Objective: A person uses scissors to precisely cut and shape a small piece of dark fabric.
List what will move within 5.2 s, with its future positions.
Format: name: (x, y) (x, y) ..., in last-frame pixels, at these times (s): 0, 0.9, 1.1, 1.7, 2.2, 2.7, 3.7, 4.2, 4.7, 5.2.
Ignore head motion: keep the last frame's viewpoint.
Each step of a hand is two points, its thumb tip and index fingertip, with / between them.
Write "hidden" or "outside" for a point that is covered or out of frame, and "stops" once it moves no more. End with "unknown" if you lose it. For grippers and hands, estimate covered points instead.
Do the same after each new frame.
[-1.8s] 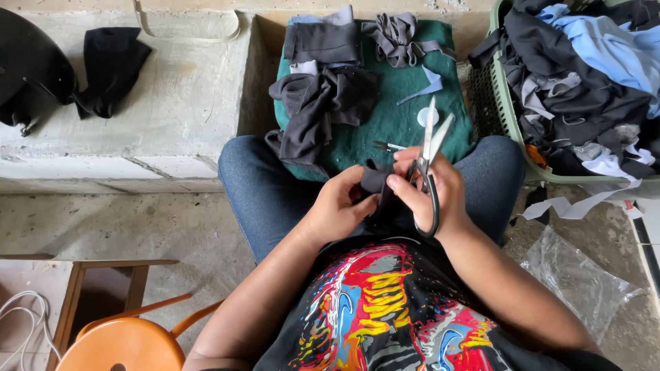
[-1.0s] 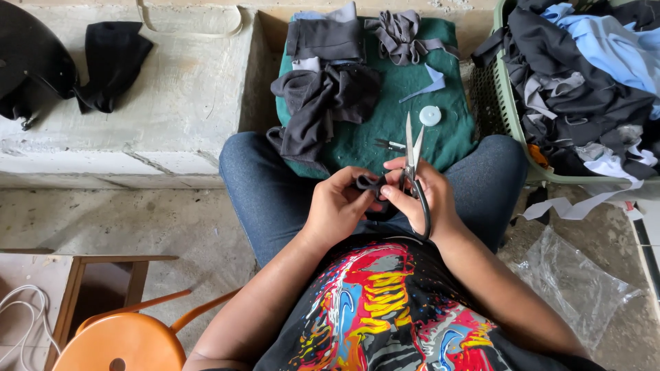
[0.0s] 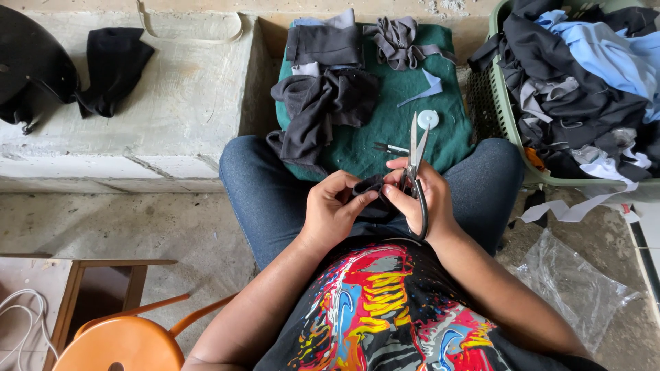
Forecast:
left hand: (376, 190)/(366, 192) (370, 189)/(362, 189) (370, 187)/(363, 189) (367, 184)/(366, 188) (365, 185)/(367, 189) (366, 188)/(368, 191) (368, 185)/(370, 181) (367, 187)/(370, 180) (365, 185)/(365, 179) (358, 186)/(360, 177)

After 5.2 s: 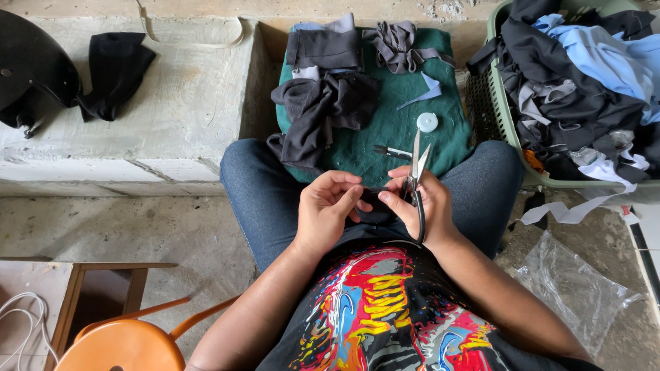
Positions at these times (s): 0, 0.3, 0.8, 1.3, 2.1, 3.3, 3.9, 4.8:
left hand: (359, 189)/(361, 180) (369, 198)/(364, 183) (372, 193)/(373, 187) (376, 198)/(376, 189) (370, 191)/(368, 189) (370, 198)/(368, 193) stops

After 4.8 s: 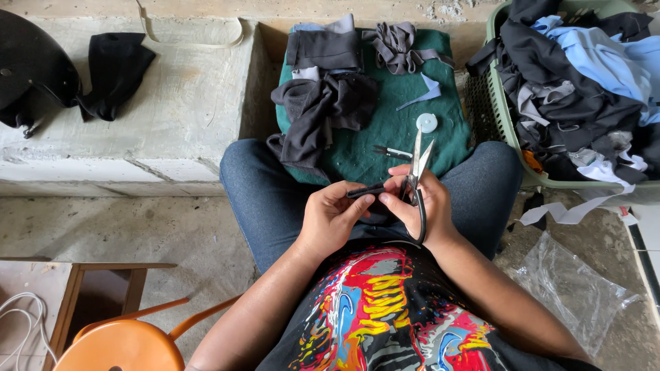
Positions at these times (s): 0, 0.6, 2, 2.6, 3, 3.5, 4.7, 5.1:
small dark fabric piece: (367, 193) (368, 194) (371, 188) (371, 180) (365, 177) (369, 175) (370, 186) (371, 192)
left hand: (371, 196)/(373, 192) (373, 199)/(373, 195) (375, 197)/(376, 199) (373, 195)/(377, 192) (367, 192)/(370, 191) (373, 197)/(376, 189) (365, 193)/(363, 201) (364, 194)/(361, 204)

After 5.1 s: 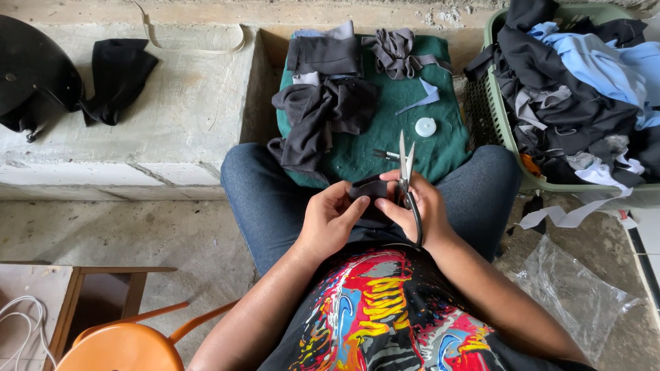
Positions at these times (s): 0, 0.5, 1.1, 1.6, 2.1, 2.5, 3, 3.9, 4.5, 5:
black-handled scissors: (404, 184) (408, 183) (415, 181) (414, 183) (416, 182) (416, 181) (415, 182) (416, 181) (420, 182) (422, 184)
left hand: (364, 196)/(361, 206) (366, 198)/(366, 203) (366, 199)/(366, 204) (367, 198)/(366, 205) (366, 198)/(365, 205) (367, 197)/(365, 206) (368, 198)/(365, 205) (366, 197)/(364, 206) (366, 197)/(365, 207) (375, 200)/(370, 196)
right hand: (379, 202)/(384, 178) (380, 199)/(388, 177) (383, 194)/(393, 173) (382, 195)/(392, 174) (383, 195)/(394, 173) stops

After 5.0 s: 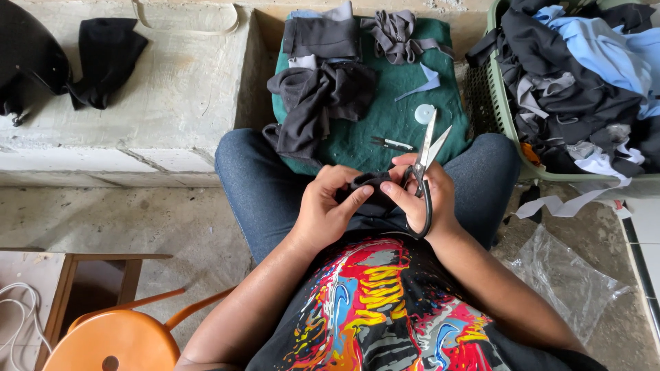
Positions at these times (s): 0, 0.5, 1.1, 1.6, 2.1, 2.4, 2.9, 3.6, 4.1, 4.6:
black-handled scissors: (420, 171) (423, 172) (428, 175) (432, 176) (433, 173) (432, 173) (435, 163) (430, 168) (434, 168) (434, 161)
left hand: (372, 187)/(367, 183) (365, 181)/(355, 187) (379, 196)/(374, 188) (376, 189)/(372, 182) (367, 184)/(368, 184) (366, 178)/(369, 180) (370, 179)/(365, 175) (376, 189)/(373, 168) (369, 176)/(375, 172) (361, 169)/(365, 171)
right hand: (383, 184)/(396, 161) (385, 184)/(400, 165) (388, 185)/(404, 166) (390, 187)/(406, 167) (391, 183)/(407, 164) (390, 184)/(406, 162) (394, 175)/(413, 154) (390, 171)/(408, 157) (390, 170)/(411, 155) (391, 172)/(412, 151)

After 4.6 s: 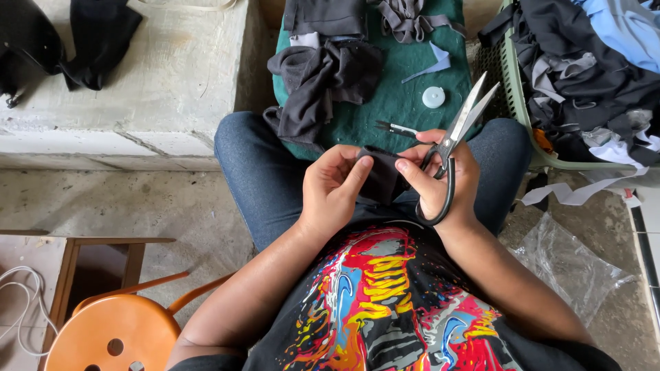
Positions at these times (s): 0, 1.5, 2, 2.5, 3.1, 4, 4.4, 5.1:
black-handled scissors: (445, 149) (426, 157) (431, 157) (432, 155) (424, 157) (430, 157) (425, 158) (418, 165)
left hand: (367, 157)/(372, 159) (369, 165)/(383, 155) (374, 168)/(379, 148) (379, 173)/(381, 166) (375, 167)/(377, 168) (383, 170)/(389, 172) (380, 171)/(383, 172) (378, 174)/(382, 174)
right hand: (399, 161)/(422, 138) (382, 168)/(402, 140) (388, 169)/(405, 145) (388, 172)/(405, 148) (383, 173)/(399, 140) (387, 172)/(405, 138) (385, 173)/(401, 138) (385, 175)/(398, 134)

